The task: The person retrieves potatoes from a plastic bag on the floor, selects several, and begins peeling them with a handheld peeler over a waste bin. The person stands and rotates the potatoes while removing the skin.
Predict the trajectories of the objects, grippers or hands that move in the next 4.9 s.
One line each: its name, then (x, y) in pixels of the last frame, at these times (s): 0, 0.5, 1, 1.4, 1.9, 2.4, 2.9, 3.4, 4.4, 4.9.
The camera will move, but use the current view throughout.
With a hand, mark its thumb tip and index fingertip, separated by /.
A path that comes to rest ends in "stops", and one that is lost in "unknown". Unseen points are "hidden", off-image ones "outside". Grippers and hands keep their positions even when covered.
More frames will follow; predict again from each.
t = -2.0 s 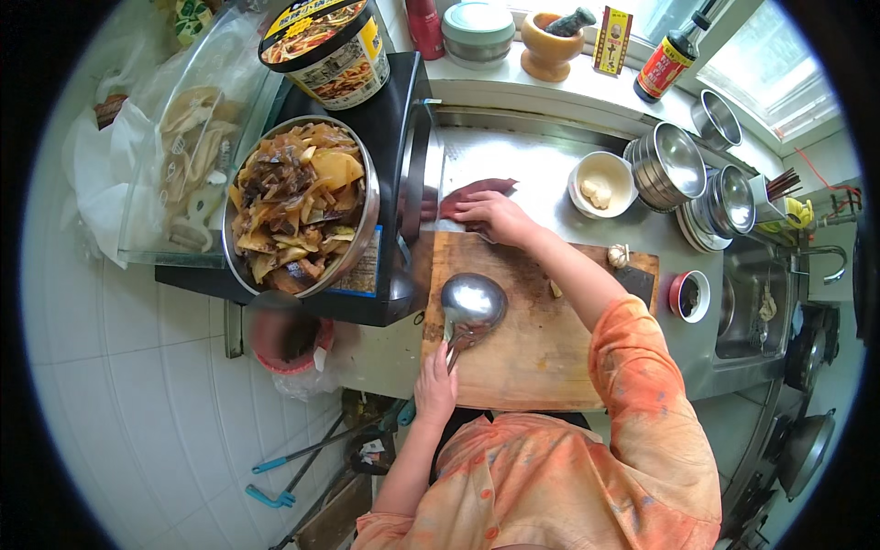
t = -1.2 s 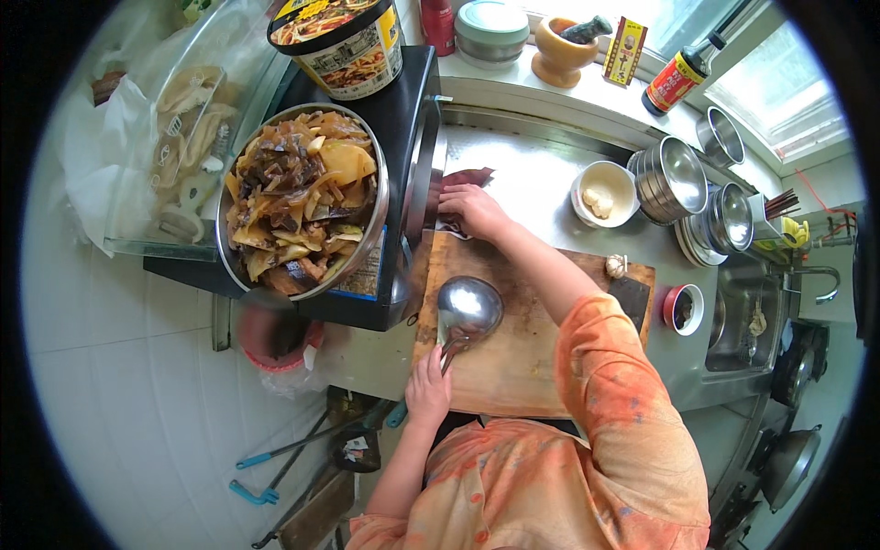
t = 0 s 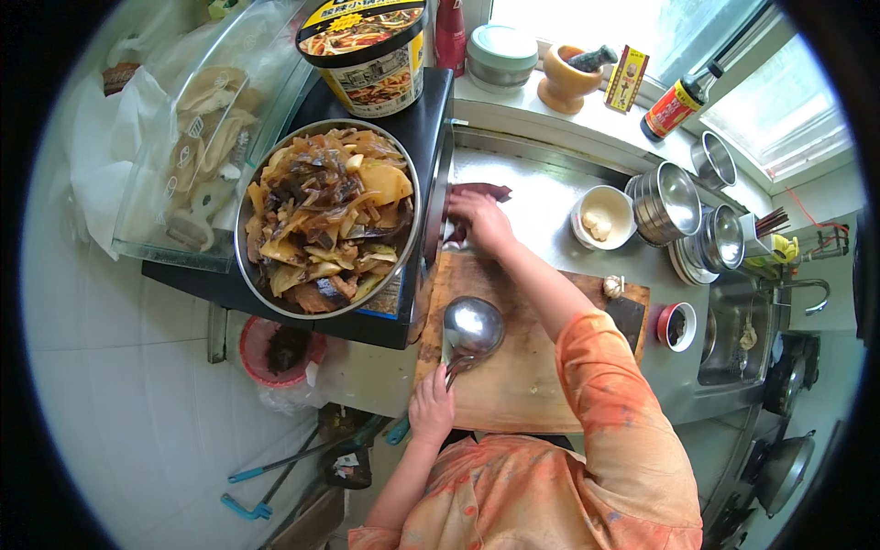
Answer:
maroon and white cleaning cloth: (470, 199) (488, 215) (501, 196) (536, 204) (533, 227) (530, 228) (525, 208) (527, 192) (496, 172) (525, 187)
right hand: (465, 223)/(449, 208) (479, 237)/(469, 220) (485, 208)/(480, 192) (522, 216)/(528, 193) (518, 236)/(529, 212) (517, 235)/(528, 215) (510, 219)/(515, 199) (507, 196)/(523, 180) (470, 175)/(489, 160) (507, 191)/(520, 175)

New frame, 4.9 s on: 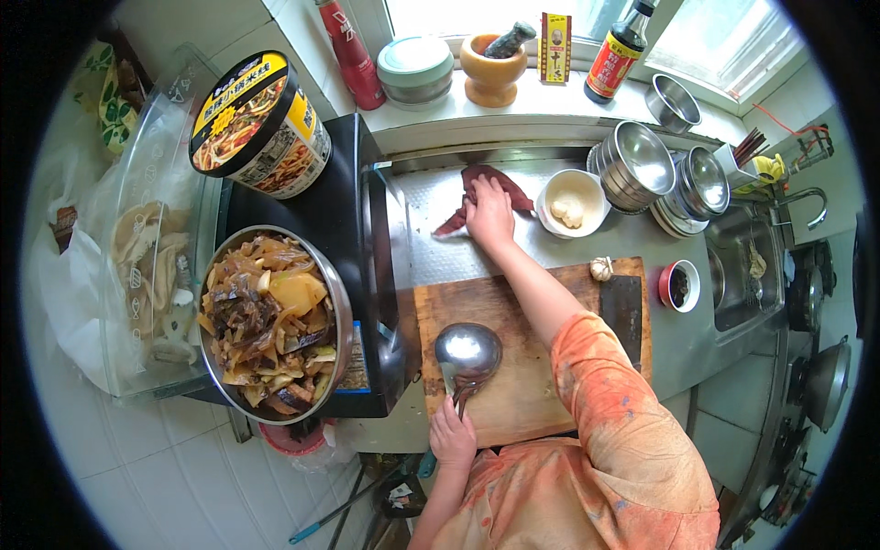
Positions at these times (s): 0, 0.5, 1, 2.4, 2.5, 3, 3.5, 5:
maroon and white cleaning cloth: (485, 192) (440, 220) (487, 215) (530, 292) (524, 312) (390, 391) (386, 390) (357, 406)
bunch of steel ladle, spatula and green onion: (465, 366) (465, 365) (454, 326) (446, 352) (446, 363) stops
red plastic basin of spices in clear plastic bag: (296, 434) (296, 434) (296, 434) (296, 434) (296, 434) (296, 434) (293, 414) (452, 447)
left hand: (463, 413)/(446, 397) (461, 412)/(443, 394) (468, 363)/(439, 345) (477, 408)/(439, 384) (469, 420)/(430, 398) (339, 468)/(331, 461) (294, 415)/(273, 419) (391, 464)/(396, 444)
right hand: (468, 202)/(477, 182) (438, 246)/(426, 233) (480, 236)/(472, 218) (525, 305)/(519, 286) (525, 325)/(517, 308) (400, 396)/(390, 371) (401, 397)/(389, 370) (492, 415)/(468, 407)

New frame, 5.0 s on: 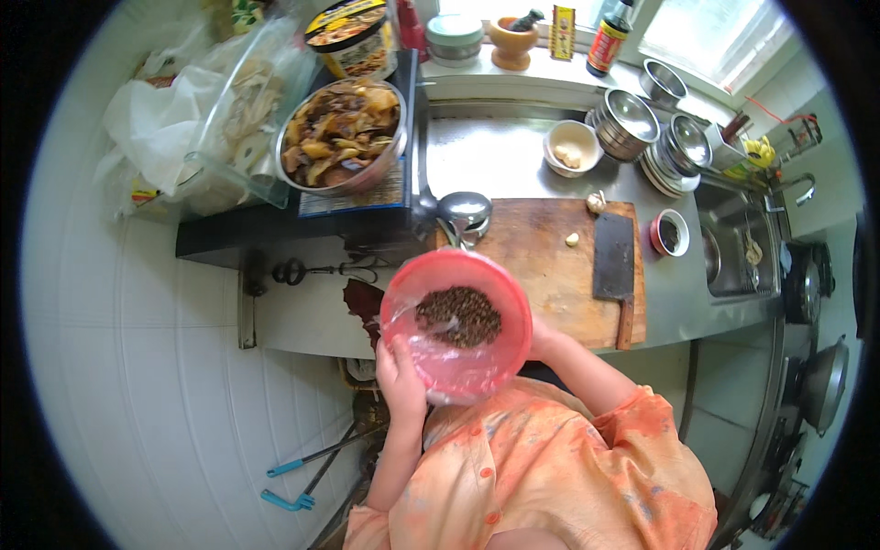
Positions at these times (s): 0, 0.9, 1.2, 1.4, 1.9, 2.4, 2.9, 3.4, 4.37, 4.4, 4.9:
red plastic basin of spices in clear plastic bag: (457, 324) (472, 124) (458, 137) (458, 135) (488, 123) (482, 135) (478, 131) stops
cleaver with wooden handle: (615, 261) (615, 261) (615, 261) (615, 261) (615, 261) (615, 261) (615, 261) (615, 261) (609, 255) (609, 256) (572, 287)
left hand: (395, 338)/(403, 324) (448, 146)/(445, 149) (445, 155)/(432, 161) (441, 152)/(427, 158) (489, 173)/(480, 145) (444, 143)/(434, 129) (449, 148)/(426, 141) (459, 156)/(444, 143) (470, 353)/(463, 331) (466, 357)/(459, 335) (472, 359)/(463, 340)
right hand: (495, 306)/(473, 305) (579, 255)/(563, 252) (581, 283)/(569, 283) (578, 271)/(565, 272) (526, 187)/(535, 168) (485, 165)/(508, 148) (497, 146)/(514, 145) (482, 149)/(512, 137) (607, 316)/(631, 300) (609, 315)/(631, 299) (591, 354)/(606, 332)

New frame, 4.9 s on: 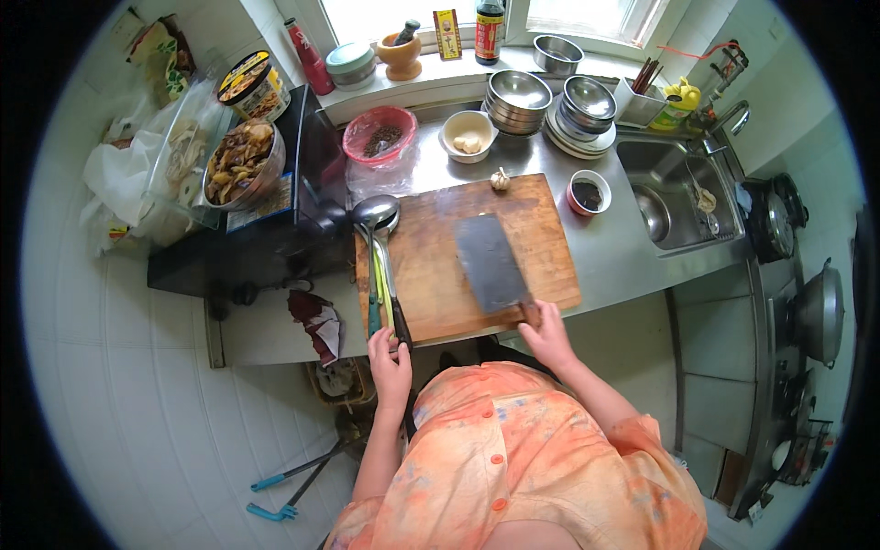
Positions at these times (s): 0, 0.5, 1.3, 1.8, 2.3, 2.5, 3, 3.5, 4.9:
maroon and white cleaning cloth: (316, 322) (316, 322) (316, 322) (316, 322) (316, 322) (316, 322) (316, 316) (319, 317) (461, 256)
cleaver with wooden handle: (492, 264) (431, 240) stops
garlic bulb: (499, 180) (499, 180) (499, 180) (484, 183) (398, 234) stops
single garlic clove: (482, 217) (482, 217) (482, 217) (482, 217) (482, 217) (480, 219) (397, 241) (389, 261) (389, 261)
left hand: (402, 346)/(392, 329) (406, 342)/(396, 327) (449, 309)/(435, 296) (453, 315)/(433, 296) (423, 333)/(406, 318) (409, 339)/(396, 327) (337, 338)/(298, 328) (334, 323)/(312, 309) (457, 322)/(436, 302)
right hand: (524, 326)/(536, 302) (448, 302)/(464, 274) (454, 292)/(454, 282) (478, 194)/(483, 173) (412, 246)/(410, 216) (484, 230)/(482, 215) (402, 241)/(401, 230) (423, 319)/(419, 297) (475, 268)/(457, 255)

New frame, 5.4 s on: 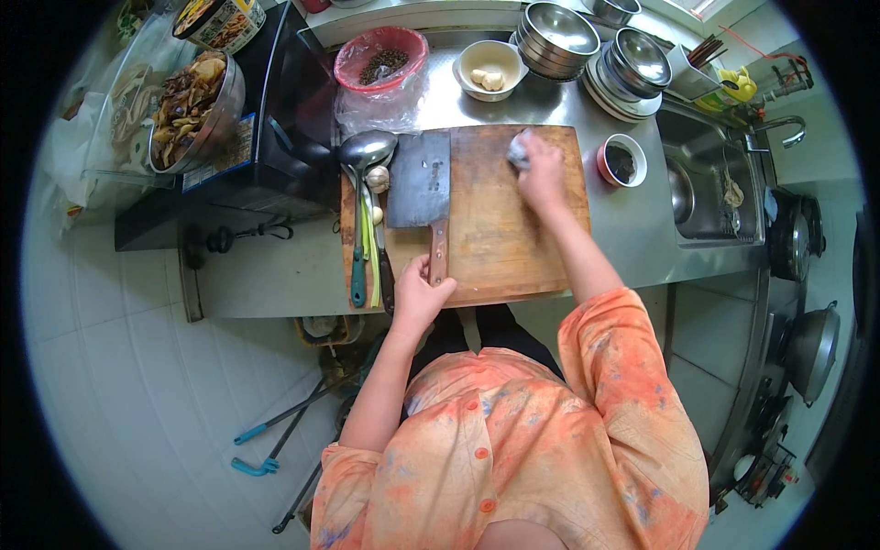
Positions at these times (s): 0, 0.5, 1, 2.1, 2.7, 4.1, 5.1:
maroon and white cleaning cloth: (520, 150) (480, 221) (511, 314) (305, 273) (257, 305) (239, 288) (611, 299)
cleaver with wooden handle: (421, 183) (415, 183) (449, 180) (459, 180) stops
left hand: (449, 281)/(433, 264) (448, 273)/(433, 258) (512, 263)/(485, 248) (376, 360)/(374, 354) (335, 408)/(335, 404) (333, 394)/(333, 390) (388, 361)/(387, 355)
right hand: (529, 165)/(521, 142) (489, 237)/(478, 210) (511, 320)/(509, 293) (324, 275)/(304, 254) (274, 305)/(251, 288) (263, 296)/(244, 286) (595, 300)/(618, 286)

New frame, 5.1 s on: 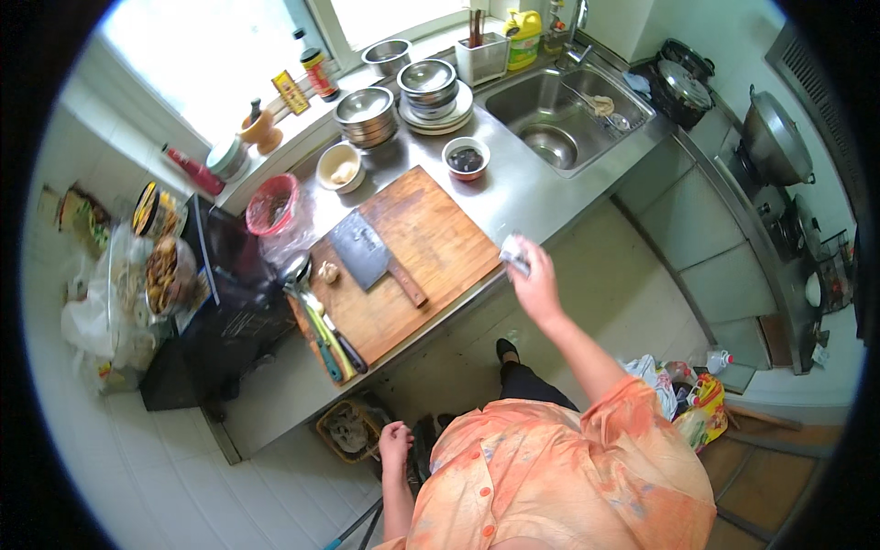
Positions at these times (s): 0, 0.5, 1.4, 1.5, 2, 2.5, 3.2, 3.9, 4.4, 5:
maroon and white cleaning cloth: (516, 253) (516, 188) (524, 199) (524, 199) (524, 199) (524, 199) (524, 199) (524, 199) hidden hidden
white woven sack with printed label: (649, 381) (649, 381) (649, 381) (649, 381) (649, 381) (649, 381) (649, 381) (650, 394) (687, 376) (678, 382)
left hand: (404, 426)/(402, 423) (460, 396)/(451, 388) (534, 338)/(538, 330) (549, 350)/(554, 342) (604, 382)/(607, 379) (591, 436)/(594, 432) (596, 410)/(593, 387) (640, 361)/(626, 365) (705, 335)/(696, 331) (639, 396)/(626, 401)
right hand: (510, 265)/(520, 241) (497, 218)/(501, 191) (566, 444)/(563, 446) (564, 443)/(560, 445) (569, 463)/(563, 462) (560, 483)/(556, 481) (585, 477)/(582, 477) (647, 428)/(646, 428) (693, 364)/(699, 361) (680, 373)/(679, 371)

